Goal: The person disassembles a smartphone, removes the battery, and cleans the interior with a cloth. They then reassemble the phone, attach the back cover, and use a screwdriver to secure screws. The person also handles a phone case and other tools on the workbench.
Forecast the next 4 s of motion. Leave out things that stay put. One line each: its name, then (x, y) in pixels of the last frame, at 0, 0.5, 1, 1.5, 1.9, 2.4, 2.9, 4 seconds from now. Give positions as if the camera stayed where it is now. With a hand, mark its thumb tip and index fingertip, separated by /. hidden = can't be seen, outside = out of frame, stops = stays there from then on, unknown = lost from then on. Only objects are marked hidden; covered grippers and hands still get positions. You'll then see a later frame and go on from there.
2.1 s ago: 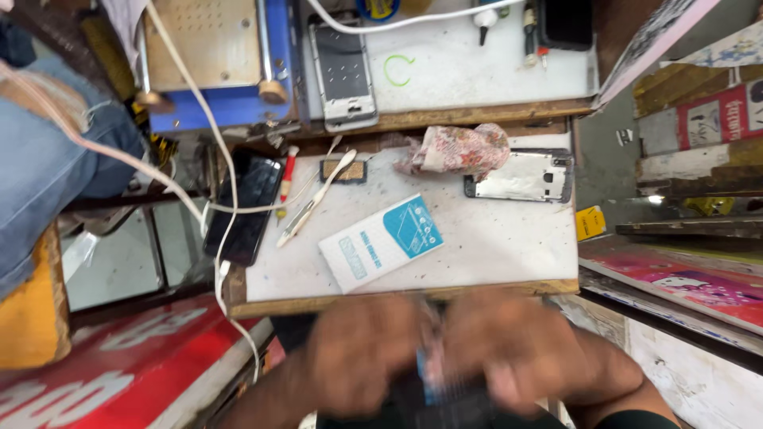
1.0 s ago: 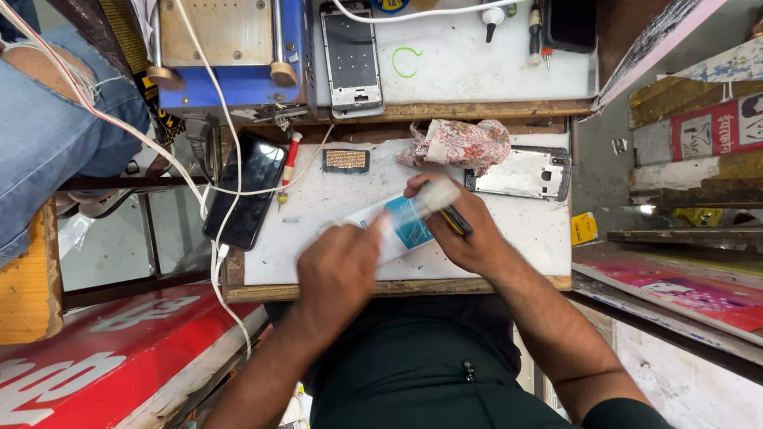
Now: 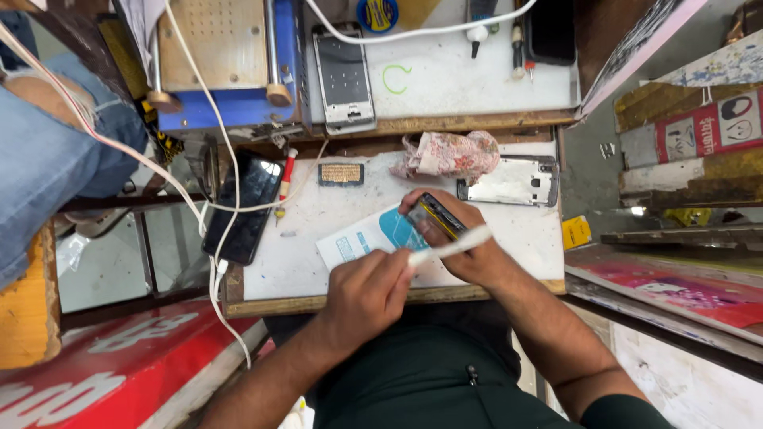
opened smartphone with exposed battery: (439, 222) (439, 236) (452, 257) (420, 264) (400, 297) (418, 260) (401, 256) (416, 268)
white toothbrush: (422, 255) (371, 221) (353, 219) (313, 257) stops
small blue fingerprint sensor: hidden hidden hidden hidden hidden (421, 239) (401, 247) (418, 253)
left hand: (387, 255)/(389, 244) (357, 228)/(355, 217) (349, 233)/(350, 222) (354, 283)/(348, 261) (373, 300)/(377, 283) (398, 254)/(385, 212) (409, 252)/(395, 229) (399, 251)/(406, 227)
right hand: (417, 224)/(407, 202) (428, 232)/(413, 222) (447, 259)/(423, 250) (419, 257)/(396, 238) (442, 294)/(428, 244) (429, 284)/(417, 266) (411, 286)/(411, 277) (435, 257)/(430, 242)

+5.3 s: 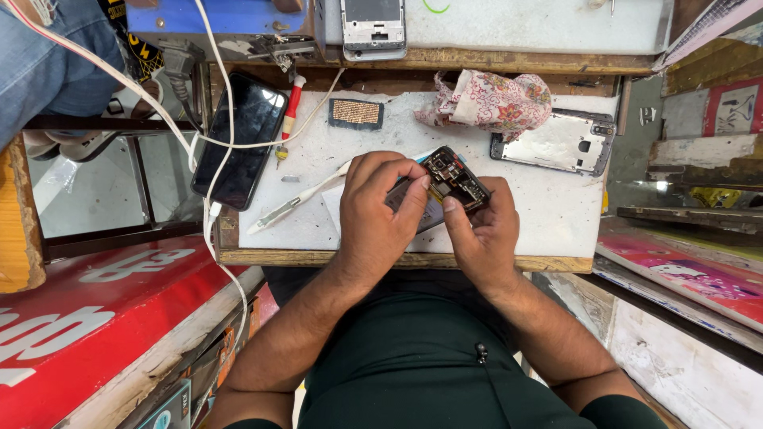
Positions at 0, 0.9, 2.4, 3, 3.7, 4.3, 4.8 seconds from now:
opened smartphone with exposed battery: (436, 193) (452, 189) (438, 225) (456, 213) (465, 217) (460, 216) (461, 209)
floral cloth: (489, 101) (489, 101) (489, 101) (489, 101) (358, 167) (430, 161) (418, 149)
left hand: (424, 181)/(417, 175) (368, 262)/(370, 253) (423, 197)/(425, 189) (344, 129)/(340, 110) (348, 203)/(358, 169) (444, 188)/(456, 166) (437, 187)/(453, 157)
right hand: (451, 202)/(463, 191) (485, 171)/(478, 147) (458, 214)/(457, 205) (479, 178)/(448, 144) (489, 182)/(454, 155) (487, 170)/(449, 141) (488, 164)/(449, 138)

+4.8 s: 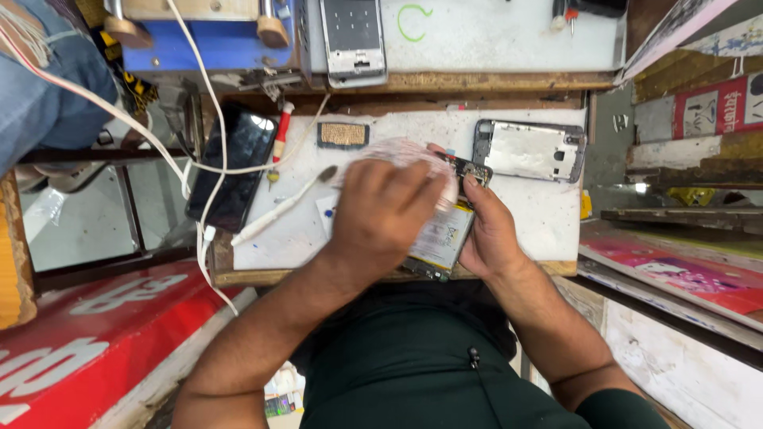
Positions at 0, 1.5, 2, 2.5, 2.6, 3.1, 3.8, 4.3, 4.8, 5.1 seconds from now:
opened smartphone with exposed battery: (447, 222) (445, 226) (453, 218) (461, 216) (455, 219) (445, 230) (434, 222) (412, 224) (416, 227) (404, 237)
floral cloth: (403, 167) (420, 156) (347, 131) (318, 154) (318, 154) (318, 154) (375, 105) (436, 127) (458, 124) (458, 124)
small blue fingerprint sensor: (329, 213) (329, 213) (329, 213) (329, 213) (329, 213) hidden hidden hidden (354, 181) (352, 179)
left hand: (422, 201)/(435, 173) (443, 190)/(463, 164) (365, 152)/(379, 134) (308, 209)/(294, 184) (319, 204)/(303, 193) (321, 225)/(316, 214) (387, 134)/(394, 124) (356, 159)/(357, 141) (356, 185)/(357, 171) (355, 188)/(354, 166)
right hand: (469, 178)/(432, 154) (494, 170)/(428, 171) (509, 167)/(437, 156) (511, 171)/(452, 164) (500, 174)/(444, 167) (484, 183)/(436, 174) (470, 165)/(416, 165) (441, 161)/(386, 162) (454, 175)/(398, 169) (442, 185)/(379, 174)

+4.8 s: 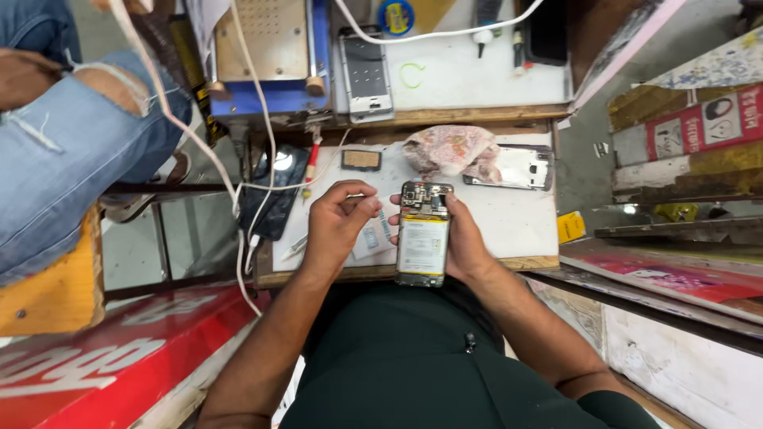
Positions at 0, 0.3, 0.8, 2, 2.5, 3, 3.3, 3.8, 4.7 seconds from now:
opened smartphone with exposed battery: (423, 235) (413, 240) (409, 231) (404, 226) (403, 226) (405, 225) (403, 224) (399, 229) (410, 216)
small blue fingerprint sensor: (372, 198) (370, 197) (393, 209) hidden hidden hidden (405, 206) (402, 210) (417, 199)
left hand: (373, 202)/(373, 192) (372, 205)/(370, 188) (386, 214)/(386, 202) (387, 211)/(384, 190) (384, 213)/(381, 190) (385, 212)/(384, 190) (385, 210)/(382, 187) (383, 213)/(379, 189) (397, 220)/(395, 190)
right hand: (451, 190)/(405, 189) (441, 196)/(391, 193) (435, 191)/(408, 180) (410, 208)/(411, 179) (408, 211)/(410, 182) (409, 212)/(411, 183) (409, 211)/(411, 181) (407, 216)/(405, 194) (430, 208)/(422, 183)

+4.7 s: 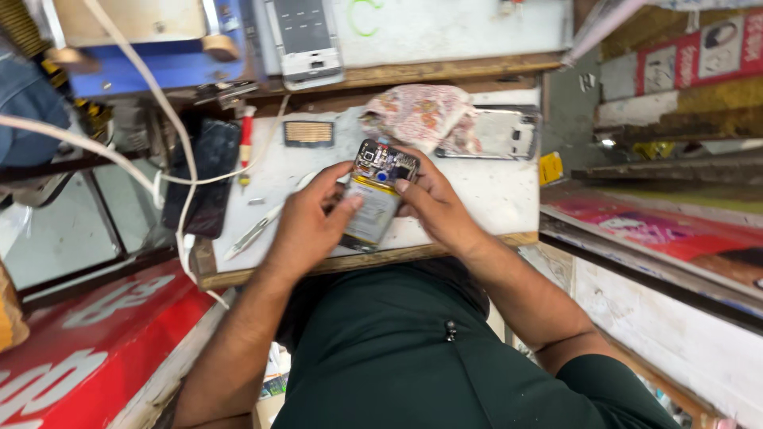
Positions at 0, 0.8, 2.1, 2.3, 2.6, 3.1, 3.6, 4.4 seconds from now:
opened smartphone with exposed battery: (374, 195) (365, 210) stops
floral cloth: (422, 117) (440, 53) (438, 35) (438, 35) (438, 35) (418, 10) (406, 33) (406, 33)
phone mid-frame with metal plate: (491, 132) (486, 134) (489, 133) (494, 131) (452, 104) (333, 125) (329, 130) (325, 127)
small blue fingerprint sensor: (381, 176) (390, 197) stops
left hand: (359, 201)/(355, 164) (403, 33)/outside (459, 142)/(494, 111) (457, 172)/(478, 116) (406, 156)/(427, 109) (271, 148)/(347, 134) (271, 158)/(344, 143) (284, 160)/(321, 132)
right hand: (397, 183)/(387, 151) (501, 166)/(509, 105) (501, 162)/(513, 120) (526, 149)/(552, 95) (542, 128)/(544, 96) (447, 30)/(451, 16) (368, 197)/(349, 156) (367, 157)/(367, 100)

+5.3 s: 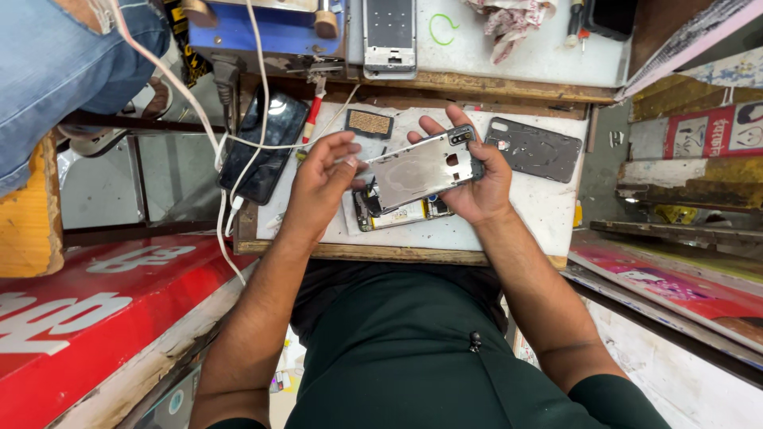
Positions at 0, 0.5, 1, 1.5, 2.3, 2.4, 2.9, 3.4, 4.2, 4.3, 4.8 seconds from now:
phone mid-frame with metal plate: (421, 169) (424, 170) (408, 190) (405, 198) (411, 200) (409, 201) (400, 231) (404, 208) (408, 204) stops
left hand: (353, 162)/(355, 137) (360, 183)/(368, 167) (357, 186)/(369, 163) (346, 192)/(361, 163) (356, 192)/(361, 162) (358, 193)/(361, 164) (355, 212)/(363, 197) (358, 194)/(361, 179) (363, 196)/(368, 181) (362, 196)/(367, 180) (389, 227)/(376, 183)
right hand: (475, 144)/(450, 106) (482, 148)/(461, 102) (452, 178)/(435, 153) (447, 185)/(439, 163) (451, 190)/(445, 169) (451, 191)/(443, 170) (450, 229)/(448, 203) (450, 203)/(451, 176) (446, 213)/(446, 185) (443, 225)/(443, 192) (443, 228)/(438, 200)

